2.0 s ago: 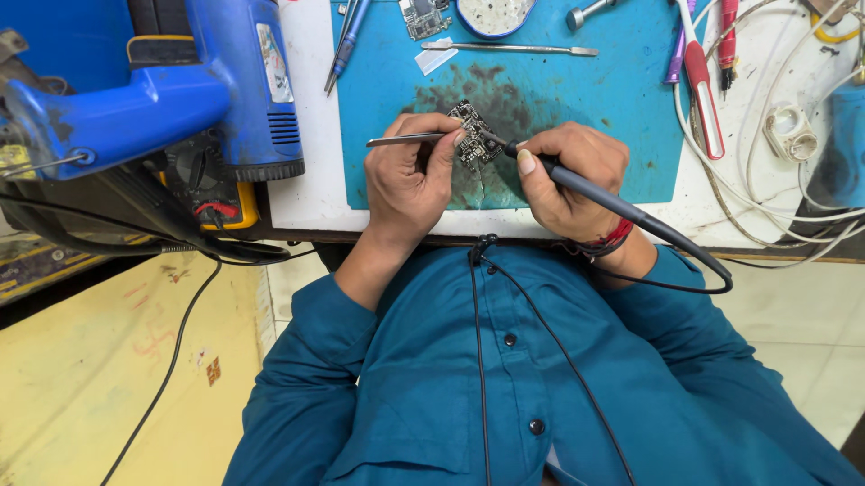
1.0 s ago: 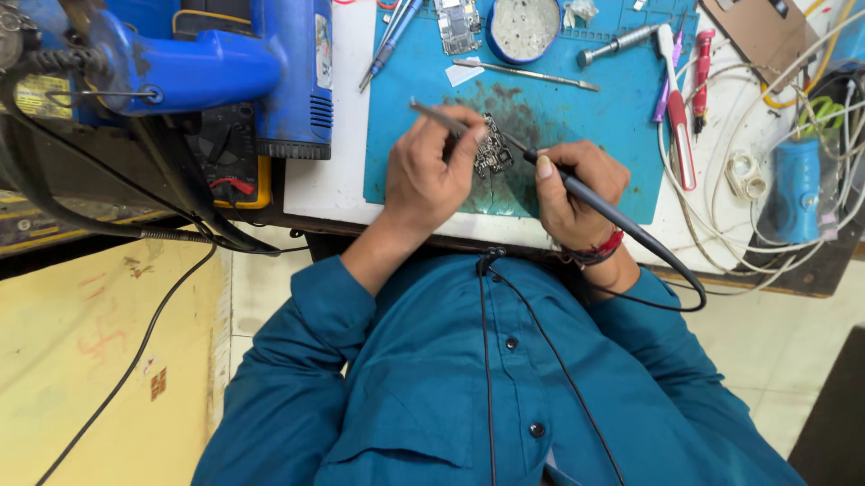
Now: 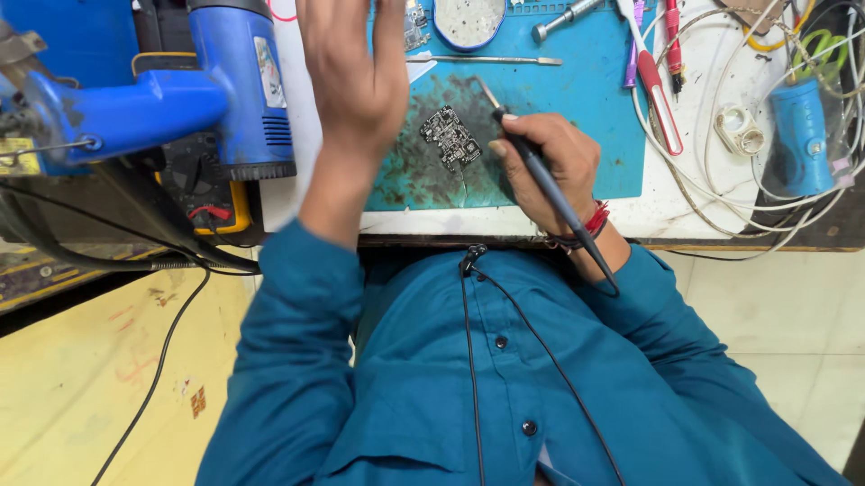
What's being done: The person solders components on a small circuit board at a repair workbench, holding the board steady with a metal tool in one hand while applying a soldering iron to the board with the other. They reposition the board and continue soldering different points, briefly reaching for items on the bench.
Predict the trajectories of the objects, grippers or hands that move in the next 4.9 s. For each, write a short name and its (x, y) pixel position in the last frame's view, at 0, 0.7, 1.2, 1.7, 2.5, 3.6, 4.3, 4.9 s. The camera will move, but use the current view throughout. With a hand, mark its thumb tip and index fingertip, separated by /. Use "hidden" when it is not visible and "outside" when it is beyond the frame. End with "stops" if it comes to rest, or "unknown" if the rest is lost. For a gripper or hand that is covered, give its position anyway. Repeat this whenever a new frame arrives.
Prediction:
soldering iron with grey handle: (541, 175) (513, 199) (548, 181) (542, 196) (542, 193) (540, 195) (506, 172) (543, 197)
left hand: (397, 27)/(395, 9) (414, 130)/(407, 121) (423, 131)/(420, 127) stops
right hand: (497, 141)/(511, 123) (470, 165)/(472, 142) (493, 157)/(504, 146) (485, 160)/(494, 156) (486, 159)/(494, 155) (482, 160)/(489, 155) (469, 147)/(482, 116) (469, 163)/(480, 155)

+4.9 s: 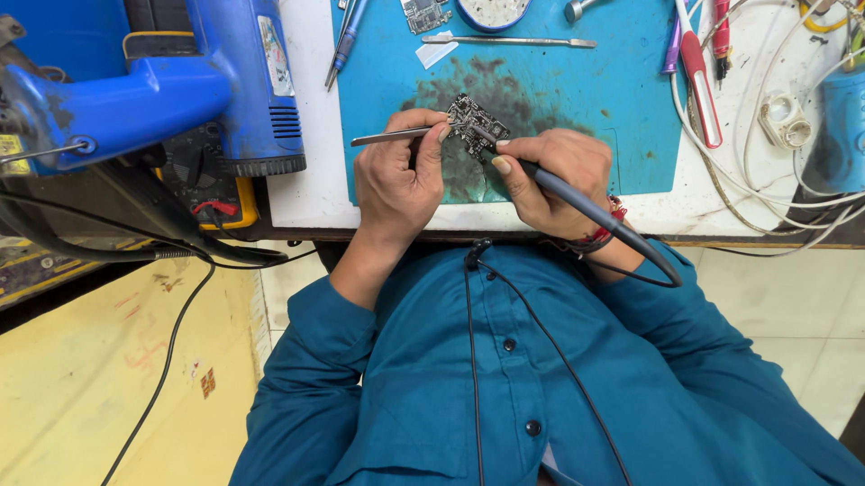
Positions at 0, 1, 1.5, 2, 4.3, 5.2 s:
soldering iron with grey handle: (573, 197) (566, 205) (564, 206) (564, 205) (525, 175) (575, 200)
metal tweezers: (400, 134) (401, 135) (401, 135) (402, 135) hidden (404, 106)
right hand: (493, 158)/(506, 150) (487, 165)/(501, 152) (487, 164)/(500, 152) (486, 165)/(498, 152) (489, 156)/(502, 117) (512, 158)/(518, 153)

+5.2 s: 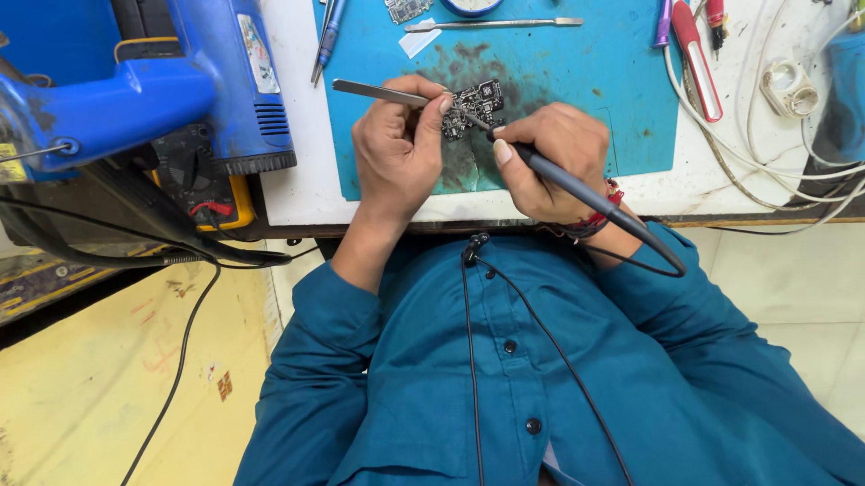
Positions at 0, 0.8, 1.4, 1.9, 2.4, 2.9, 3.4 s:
soldering iron with grey handle: (568, 181) (569, 183) (569, 185) (572, 184) (550, 175) (504, 136) (516, 145)
metal tweezers: (389, 94) (400, 95) (400, 97) (401, 58) (417, 75) (432, 93) (368, 127)
left hand: (445, 94)/(438, 92) (452, 97)/(445, 95) (454, 99)/(447, 96) (436, 62)/(429, 76) outside (443, 115)/(441, 121) (399, 125)/(396, 108)
right hand: (501, 141)/(506, 136) (504, 142)/(510, 137) (503, 139)/(511, 137) (504, 138)/(512, 136) (502, 120)/(508, 100) (493, 100)/(477, 77) (478, 118)/(487, 71)

